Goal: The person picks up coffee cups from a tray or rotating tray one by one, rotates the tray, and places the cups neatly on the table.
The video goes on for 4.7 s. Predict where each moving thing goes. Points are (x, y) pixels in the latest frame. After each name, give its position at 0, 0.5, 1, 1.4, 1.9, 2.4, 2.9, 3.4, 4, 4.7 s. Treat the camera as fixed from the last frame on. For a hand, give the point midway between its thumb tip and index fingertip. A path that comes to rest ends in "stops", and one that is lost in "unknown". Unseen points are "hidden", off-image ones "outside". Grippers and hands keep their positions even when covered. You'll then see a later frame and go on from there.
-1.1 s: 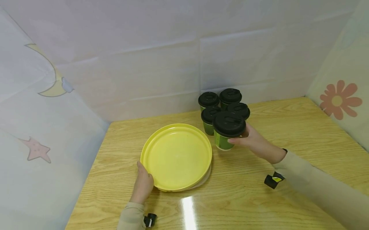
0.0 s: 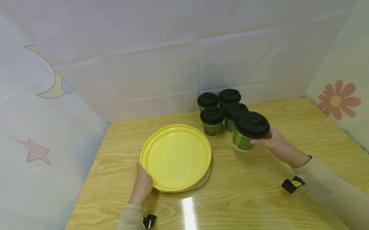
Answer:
green paper coffee cup with black lid: (250, 131) (254, 129) (260, 131) (263, 130) (265, 129) (265, 127) (265, 124) (265, 121) stops
right hand: (255, 129) (260, 129) (265, 131) (268, 129) (271, 127) (272, 125) (271, 123) (270, 120) (274, 119) (272, 119)

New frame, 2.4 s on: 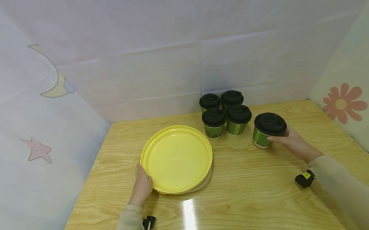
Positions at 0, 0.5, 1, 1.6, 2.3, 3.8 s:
green paper coffee cup with black lid: (268, 130) (267, 127) (268, 123) (269, 121) (269, 121) (259, 110)
right hand: (275, 127) (273, 125) (273, 122) (277, 121) (275, 121) (265, 112)

